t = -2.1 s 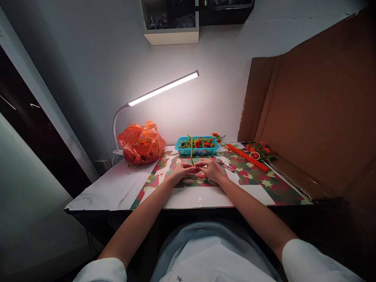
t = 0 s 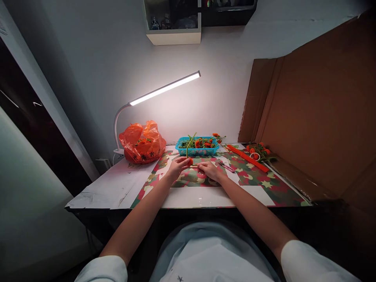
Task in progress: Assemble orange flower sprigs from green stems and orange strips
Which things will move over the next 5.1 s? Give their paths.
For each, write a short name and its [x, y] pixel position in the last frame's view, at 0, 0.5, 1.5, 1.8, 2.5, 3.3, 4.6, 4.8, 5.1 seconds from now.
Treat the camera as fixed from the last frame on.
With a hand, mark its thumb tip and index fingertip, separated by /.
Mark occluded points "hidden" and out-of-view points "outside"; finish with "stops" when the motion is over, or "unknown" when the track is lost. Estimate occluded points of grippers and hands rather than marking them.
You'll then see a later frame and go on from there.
orange flower sprig with long green stem: [188, 157] [189, 156] [191, 157] [190, 157] [191, 157] [190, 157] [201, 161] stops
left hand: [190, 159]/[189, 159] [192, 161]/[190, 159] [193, 162]/[192, 160] [194, 162]/[192, 160] [196, 164]/[195, 162] [196, 163]/[195, 162] [200, 167]/[199, 170] [199, 166]/[199, 169] [201, 168]/[202, 167]
right hand: [196, 164]/[201, 172] [194, 169]/[197, 176] [193, 168]/[196, 174] [197, 165]/[197, 171] [197, 166]/[195, 172] [196, 166]/[195, 171] [198, 158]/[197, 163] [198, 158]/[198, 162] [200, 157]/[201, 158]

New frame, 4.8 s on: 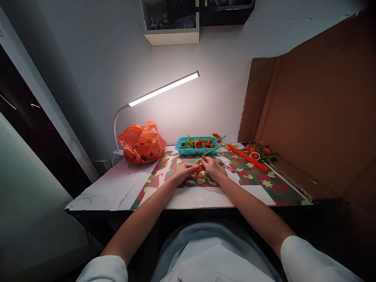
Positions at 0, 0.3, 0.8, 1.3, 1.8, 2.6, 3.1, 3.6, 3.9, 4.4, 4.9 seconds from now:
left hand: [199, 166]/[199, 169] [201, 168]/[202, 167] [202, 174]/[197, 180] [203, 175]/[199, 180] [200, 168]/[201, 171] [199, 165]/[200, 169] [195, 163]/[194, 164] [195, 160]/[194, 162] [195, 161]/[194, 162] [196, 162]/[197, 163] [196, 162]/[196, 164]
right hand: [198, 158]/[199, 162] [200, 158]/[201, 158] [201, 154]/[204, 157] [203, 154]/[205, 155] [204, 155]/[205, 155] [201, 158]/[204, 158] [200, 162]/[201, 162] stops

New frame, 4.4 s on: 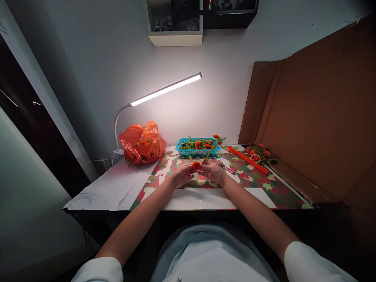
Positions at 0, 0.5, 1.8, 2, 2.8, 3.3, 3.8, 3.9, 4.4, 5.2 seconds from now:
orange flower sprig with long green stem: [201, 163] [201, 164] [198, 166] [198, 168] [197, 164] [194, 169] [199, 171] [198, 171] [198, 174] [199, 174]
left hand: [196, 163]/[197, 164] [196, 163]/[196, 165] [195, 173]/[195, 175] [197, 175]/[197, 177] [197, 167]/[196, 166] [196, 165]/[194, 161] [197, 165]/[195, 161] [197, 166]/[195, 161] [195, 167]/[198, 164] [197, 166]/[196, 164]
right hand: [202, 164]/[202, 163] [200, 165]/[202, 163] [197, 173]/[199, 167] [196, 173]/[199, 168] [198, 168]/[198, 168] [198, 167]/[200, 165] [196, 168]/[195, 168] [196, 168]/[194, 168] [194, 167]/[196, 168] [198, 168]/[196, 170]

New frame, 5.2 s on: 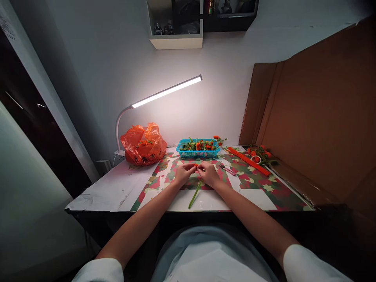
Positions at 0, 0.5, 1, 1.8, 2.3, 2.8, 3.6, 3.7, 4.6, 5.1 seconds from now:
orange flower sprig with long green stem: [199, 175] [200, 173] [198, 167] [198, 167] [201, 173] [202, 175] [201, 176] [201, 176] [202, 177] [207, 175]
right hand: [199, 169]/[197, 171] [200, 175]/[197, 167] [203, 167]/[202, 167] [200, 172]/[200, 173] [198, 168]/[203, 174] [198, 170]/[202, 175] [200, 169]/[204, 173] [200, 170]/[204, 174] [199, 170]/[204, 175] [199, 167]/[204, 171]

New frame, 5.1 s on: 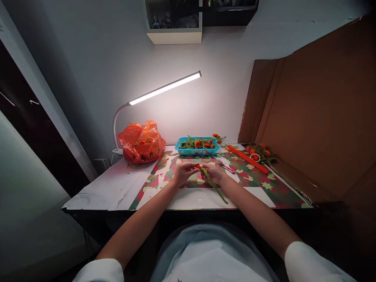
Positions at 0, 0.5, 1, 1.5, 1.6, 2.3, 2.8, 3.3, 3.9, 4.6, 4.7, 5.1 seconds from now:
orange flower sprig with long green stem: [206, 173] [203, 174] [205, 172] [204, 171] [204, 171] [193, 162] [196, 163] [197, 164] [197, 164] [196, 163] [195, 161] [193, 160]
left hand: [201, 170]/[199, 165] [196, 161]/[197, 167] [201, 170]/[199, 167] [199, 167]/[199, 164] [199, 168]/[198, 164] [196, 164]/[191, 162] [194, 162]/[194, 161] [195, 164]/[193, 163] [196, 164]/[193, 163] [196, 164]/[193, 162] stops
right hand: [198, 165]/[203, 169] [199, 167]/[203, 170] [199, 167]/[202, 168] [200, 165]/[202, 168] [199, 164]/[200, 167] [194, 167]/[191, 160] [194, 166]/[193, 160] [195, 166]/[193, 163] [196, 167]/[195, 165] [194, 168]/[194, 160] [194, 168]/[195, 158] [196, 165]/[196, 165]

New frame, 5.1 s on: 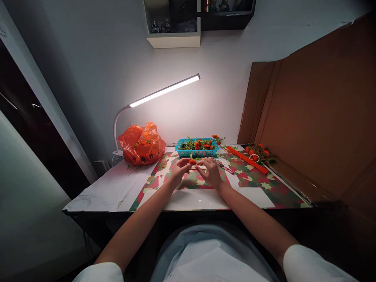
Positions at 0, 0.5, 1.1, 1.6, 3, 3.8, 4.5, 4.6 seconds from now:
orange flower sprig with long green stem: [193, 161] [197, 164] [202, 170] [201, 169] [198, 167] [197, 165] [192, 164] [192, 164]
left hand: [193, 164]/[191, 161] [196, 167]/[194, 166] [198, 169]/[200, 168] [197, 168]/[198, 167] [200, 173]/[201, 173] [199, 171]/[200, 173] [196, 164]/[198, 168] [196, 165]/[196, 167]
right hand: [196, 166]/[196, 166] [198, 161]/[199, 165] [197, 165]/[195, 163] [197, 167]/[197, 166] [194, 177]/[200, 176] [194, 173]/[200, 175] [195, 168]/[196, 172] [196, 167]/[197, 171]

